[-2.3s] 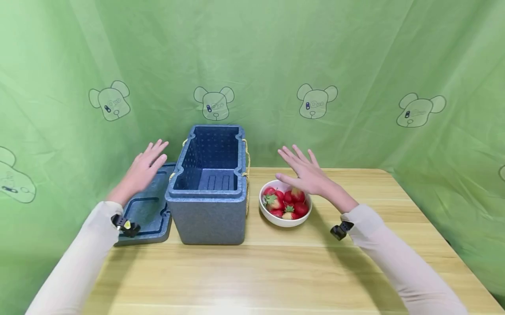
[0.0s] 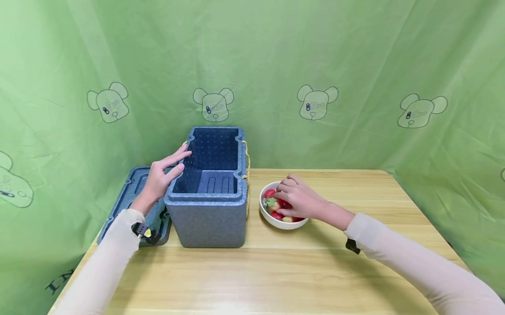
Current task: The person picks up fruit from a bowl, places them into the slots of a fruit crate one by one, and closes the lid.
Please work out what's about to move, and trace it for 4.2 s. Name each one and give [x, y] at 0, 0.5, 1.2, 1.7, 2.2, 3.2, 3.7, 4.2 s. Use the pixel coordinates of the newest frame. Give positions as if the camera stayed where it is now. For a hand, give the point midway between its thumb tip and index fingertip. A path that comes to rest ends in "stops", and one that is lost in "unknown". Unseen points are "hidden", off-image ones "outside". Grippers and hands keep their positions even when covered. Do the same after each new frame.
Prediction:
strawberry with pale top and green leaves: [274, 205] [274, 206] [274, 204] [275, 201] [277, 187] [275, 158] [263, 147] [242, 135]
right hand: [288, 204] [285, 206] [284, 204] [285, 200] [288, 188] [288, 159] [275, 148] [255, 137]

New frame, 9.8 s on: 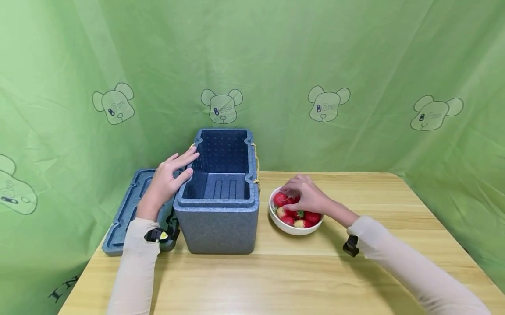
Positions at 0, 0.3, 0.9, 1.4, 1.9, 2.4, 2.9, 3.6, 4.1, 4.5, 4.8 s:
red cherry: [280, 199] [280, 199] [280, 199] [280, 199] [282, 196] [285, 183] [287, 162] [272, 144] [252, 142] [240, 155] [234, 160]
right hand: [294, 200] [293, 200] [292, 199] [291, 199] [294, 197] [298, 185] [300, 164] [285, 147] [266, 145] [253, 156] [247, 161]

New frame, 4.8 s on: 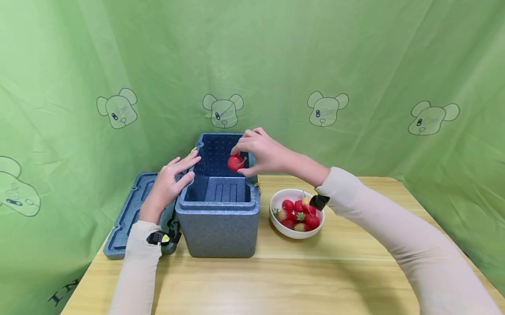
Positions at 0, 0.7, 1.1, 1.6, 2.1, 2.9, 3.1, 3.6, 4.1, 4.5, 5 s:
red cherry: [235, 163] [231, 166] [238, 201] stops
right hand: [248, 165] [244, 167] [239, 164] [243, 163] [249, 159] [271, 157] [276, 159] [292, 167] [308, 175] [316, 186] [319, 198]

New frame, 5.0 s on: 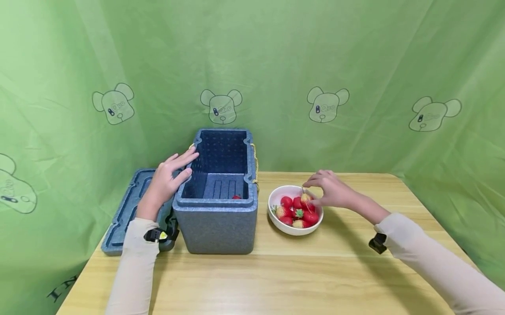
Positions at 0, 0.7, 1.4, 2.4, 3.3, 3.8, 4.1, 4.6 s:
yellow and red cherry: [307, 201] [304, 200] [297, 191] [292, 174] [290, 146] [276, 135] [264, 134] [245, 140]
right hand: [318, 195] [313, 201] [305, 193] [302, 174] [301, 148] [286, 137] [275, 135] [255, 141]

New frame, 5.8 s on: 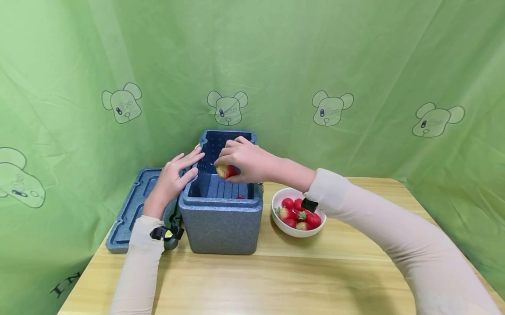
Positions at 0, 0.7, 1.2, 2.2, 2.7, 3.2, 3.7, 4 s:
right hand: [234, 174] [237, 171] [248, 161] [286, 172] [294, 180] [298, 189] [298, 199] [298, 202]

